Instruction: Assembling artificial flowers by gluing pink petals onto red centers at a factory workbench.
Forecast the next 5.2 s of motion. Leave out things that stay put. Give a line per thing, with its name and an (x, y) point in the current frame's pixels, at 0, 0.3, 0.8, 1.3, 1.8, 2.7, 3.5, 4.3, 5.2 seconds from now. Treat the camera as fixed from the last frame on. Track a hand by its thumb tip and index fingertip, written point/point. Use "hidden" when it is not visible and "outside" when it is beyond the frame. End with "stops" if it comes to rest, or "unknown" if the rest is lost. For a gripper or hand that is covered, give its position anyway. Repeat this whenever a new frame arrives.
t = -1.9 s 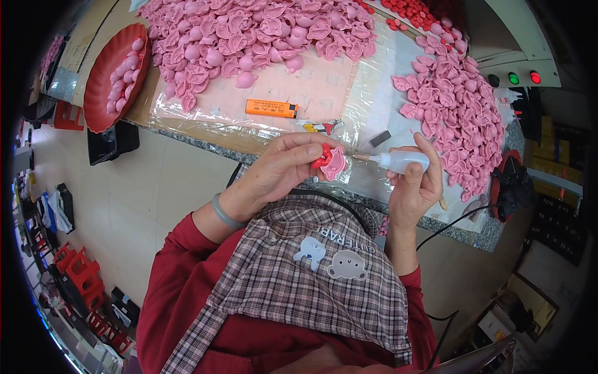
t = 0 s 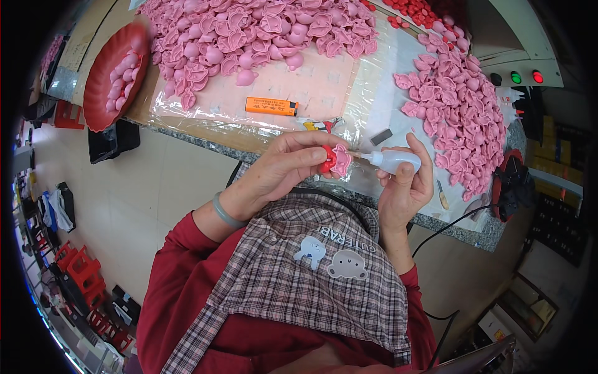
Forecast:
small white glue bottle: hidden (392, 161) (400, 149) (355, 75) (340, 75) stops
pink domed half shell: (403, 81) (403, 81) (403, 81) (403, 81) (402, 81) (376, 103) (351, 159) (345, 158) (344, 149)
left hand: (321, 151)/(342, 143) (322, 151)/(342, 142) (318, 148)/(340, 139) (315, 150)/(336, 141) (317, 151)/(339, 142) (315, 149)/(338, 141) (329, 159)/(344, 137) (333, 169)/(342, 144) (339, 163)/(341, 138)

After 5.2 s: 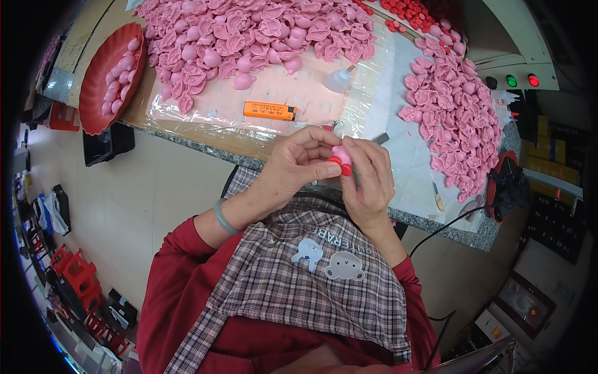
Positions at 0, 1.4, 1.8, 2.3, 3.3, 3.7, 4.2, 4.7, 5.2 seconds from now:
pink shell with red base: (340, 163) (332, 157) (323, 147) (324, 150) (344, 155) (348, 155) stops
left hand: (337, 168)/(339, 143) (325, 159)/(333, 146) (316, 152)/(331, 125) (313, 157)/(326, 129) (331, 164)/(342, 140) (330, 157)/(342, 139) (336, 161)/(342, 149) stops
right hand: (341, 162)/(349, 140) (325, 174)/(344, 141) (327, 168)/(338, 136) (335, 160)/(341, 137) (336, 165)/(347, 138) stops

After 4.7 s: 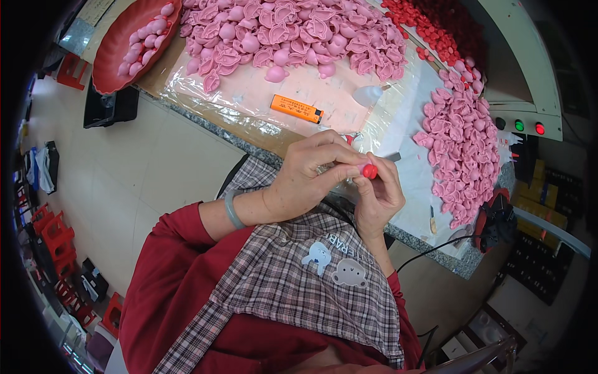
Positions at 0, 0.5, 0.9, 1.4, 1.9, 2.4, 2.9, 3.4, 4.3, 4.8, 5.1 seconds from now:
pink shell with red base: (368, 171) (368, 170) (367, 170) (363, 165) (355, 158) (353, 159) (344, 175) (320, 152) (324, 156) (328, 155) (332, 143)
pink domed half shell: (367, 164) (366, 163) (366, 163) (364, 160) (358, 168) (358, 170) (351, 182) (331, 159) hidden hidden (338, 152)
white patterned wiping cloth: (348, 139) (348, 139) (348, 139) (348, 139) (348, 139) (348, 139) (348, 139) (336, 141) (340, 158) (344, 156) (367, 152)
left hand: (354, 171)/(362, 161) (353, 170)/(361, 160) (353, 171)/(360, 161) (349, 165)/(355, 155) (339, 154)/(352, 148) (339, 155)/(354, 152) (341, 183)/(355, 163) (326, 165)/(336, 145) (332, 166)/(336, 141) (334, 165)/(341, 140) (331, 147)/(347, 138)
right hand: (354, 175)/(370, 154) (355, 175)/(369, 153) (353, 174)/(369, 153) (352, 172)/(368, 150) (350, 172)/(371, 150) (347, 175)/(372, 153) (341, 195)/(360, 170) (351, 151)/(354, 129) (347, 154)/(350, 148) (354, 150)/(354, 145) (373, 144)/(373, 134)

